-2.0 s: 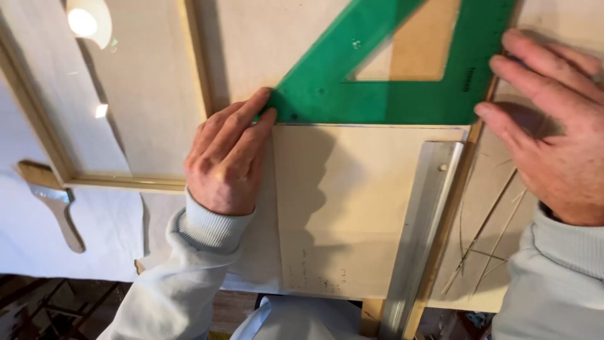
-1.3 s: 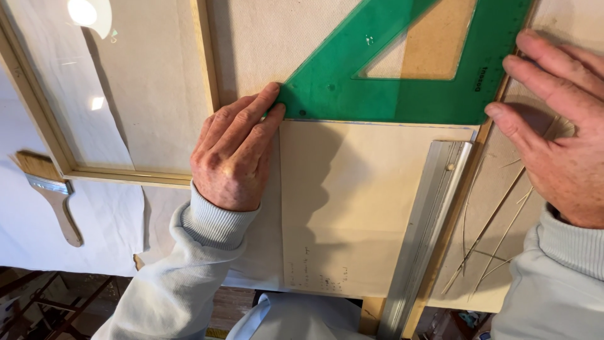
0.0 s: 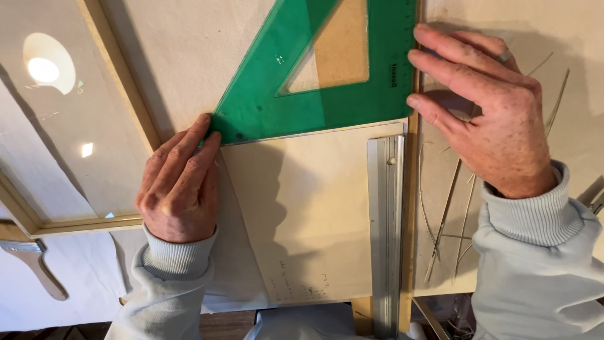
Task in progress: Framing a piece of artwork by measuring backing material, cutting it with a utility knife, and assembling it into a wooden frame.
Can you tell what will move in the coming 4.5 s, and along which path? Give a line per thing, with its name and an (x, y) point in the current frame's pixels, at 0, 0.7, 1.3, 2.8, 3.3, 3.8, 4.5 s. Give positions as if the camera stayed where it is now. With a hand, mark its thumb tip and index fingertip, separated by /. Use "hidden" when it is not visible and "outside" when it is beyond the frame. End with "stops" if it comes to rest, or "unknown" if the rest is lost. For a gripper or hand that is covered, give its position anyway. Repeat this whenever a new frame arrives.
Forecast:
green triangular set square: (323, 102) (305, 120) stops
long metal ruler: (387, 236) (387, 236) (365, 239) (359, 229) (352, 229) stops
left hand: (212, 149)/(219, 136) (219, 161)/(219, 146) (333, 209)/(344, 170) (361, 199)/(355, 158) (361, 196)/(351, 154) (360, 196)/(351, 155) (363, 203)/(349, 154)
right hand: (411, 105)/(412, 59) (425, 114)/(437, 73) (374, 275)/(386, 253) (367, 258)/(372, 245) (360, 279)/(370, 260) (361, 278)/(366, 261) (360, 286)/(373, 269)

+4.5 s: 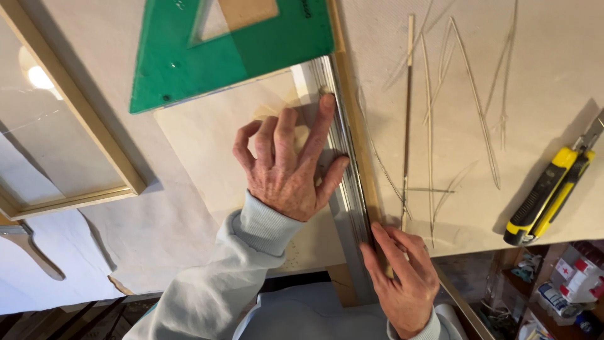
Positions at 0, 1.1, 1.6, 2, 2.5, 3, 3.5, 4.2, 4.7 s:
long metal ruler: (343, 184) (349, 185) (348, 182) (349, 187) (350, 181) (350, 180) (355, 186) (344, 183) (349, 153)
left hand: (350, 153)/(327, 101) (353, 144)/(337, 93) (356, 145)/(336, 91) (357, 144)/(338, 92) (356, 144)/(337, 92) (359, 145)/(336, 92) (362, 138)/(343, 98) (362, 145)/(344, 85) (364, 148)/(354, 103)
right hand: (364, 247)/(375, 227) (379, 294)/(388, 281) (379, 293)/(389, 280) (378, 290)/(388, 278) (381, 290)/(390, 279) (382, 291)/(391, 279) (380, 290)/(391, 277) (401, 123)/(404, 74) (370, 94)/(368, 54)

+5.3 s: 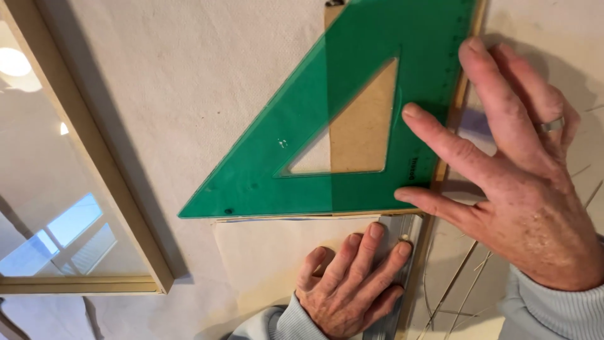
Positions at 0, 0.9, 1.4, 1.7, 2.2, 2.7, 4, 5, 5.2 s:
green triangular set square: (332, 187) (337, 187) (331, 190) (333, 189) (244, 239) stops
long metal ruler: (389, 297) (392, 296) (389, 301) (391, 307) (396, 312) (388, 307) (370, 264) (379, 280) (380, 281)
left hand: (400, 286)/(401, 245) (403, 281)/(401, 240) (403, 278)/(401, 237) (402, 277)/(401, 235) (403, 277)/(395, 228) (397, 271)/(388, 217) unknown
right hand: (410, 195)/(410, 119) (411, 161)/(408, 83) (412, 172)/(402, 95) (410, 173)/(402, 98) (483, 187)/(476, 159) outside outside outside outside

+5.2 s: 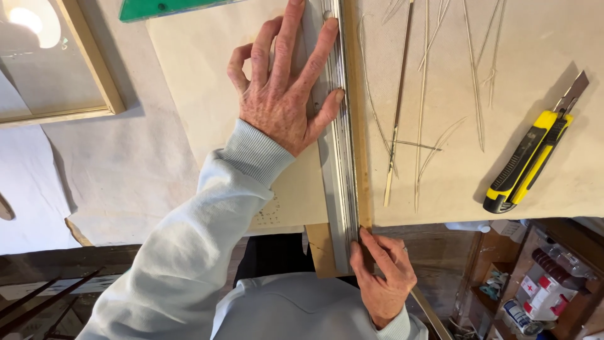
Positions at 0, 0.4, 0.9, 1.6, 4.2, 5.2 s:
long metal ruler: (337, 132) (338, 134) (339, 134) (337, 135) (342, 150) (345, 146)
right hand: (354, 246)/(362, 231) (355, 246)/(364, 231) (357, 246)/(365, 231) (356, 246)/(364, 233) (356, 236)/(365, 223) (384, 41)/outside

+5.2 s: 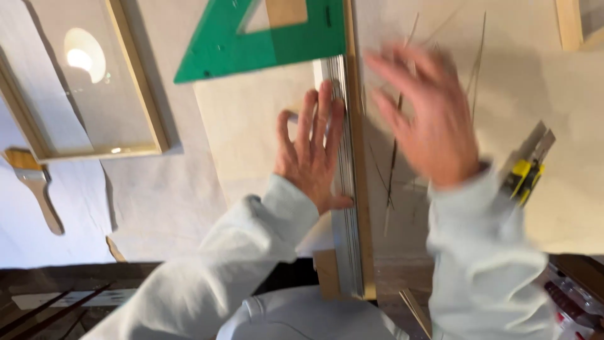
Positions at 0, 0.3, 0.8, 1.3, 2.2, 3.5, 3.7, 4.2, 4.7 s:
green triangular set square: (272, 42) (276, 38) (259, 14) stops
long metal ruler: (343, 179) (345, 182) (344, 169) (330, 177) (336, 155) (338, 158) (336, 155) (331, 160) (330, 155)
yellow and black utility knife: (524, 178) (524, 178) (524, 178) (502, 197) (362, 141) (357, 160) (357, 167) (355, 188) (356, 196)
left hand: (354, 198)/(334, 97) (356, 207)/(339, 105) (367, 199)/(342, 106) (344, 214)/(328, 108) (351, 161)/(335, 107) (346, 182)/(336, 98) (345, 182)/(337, 95) (353, 187)/(333, 90) (352, 182)/(332, 85)
right hand: (373, 98)/(365, 65) (352, 33)/outside (385, 120)/(390, 70) (477, 210)/(535, 184) (352, 162)/(372, 121) (350, 188)/(366, 141) (349, 199)/(365, 150) (346, 216)/(364, 169) (349, 221)/(365, 177)

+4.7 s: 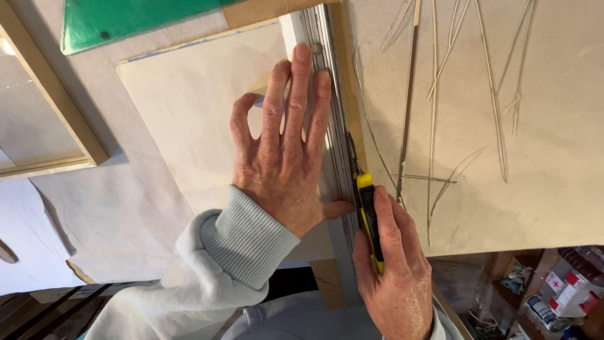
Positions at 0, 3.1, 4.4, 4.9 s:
long metal ruler: (332, 161) hidden (347, 158) (348, 156)
yellow and black utility knife: (369, 212) (382, 322) (330, 96) (339, 104)
right hand: (362, 241)/(380, 191) (360, 276)/(373, 277) (351, 114)/(353, 35) (350, 105)/(348, 21)

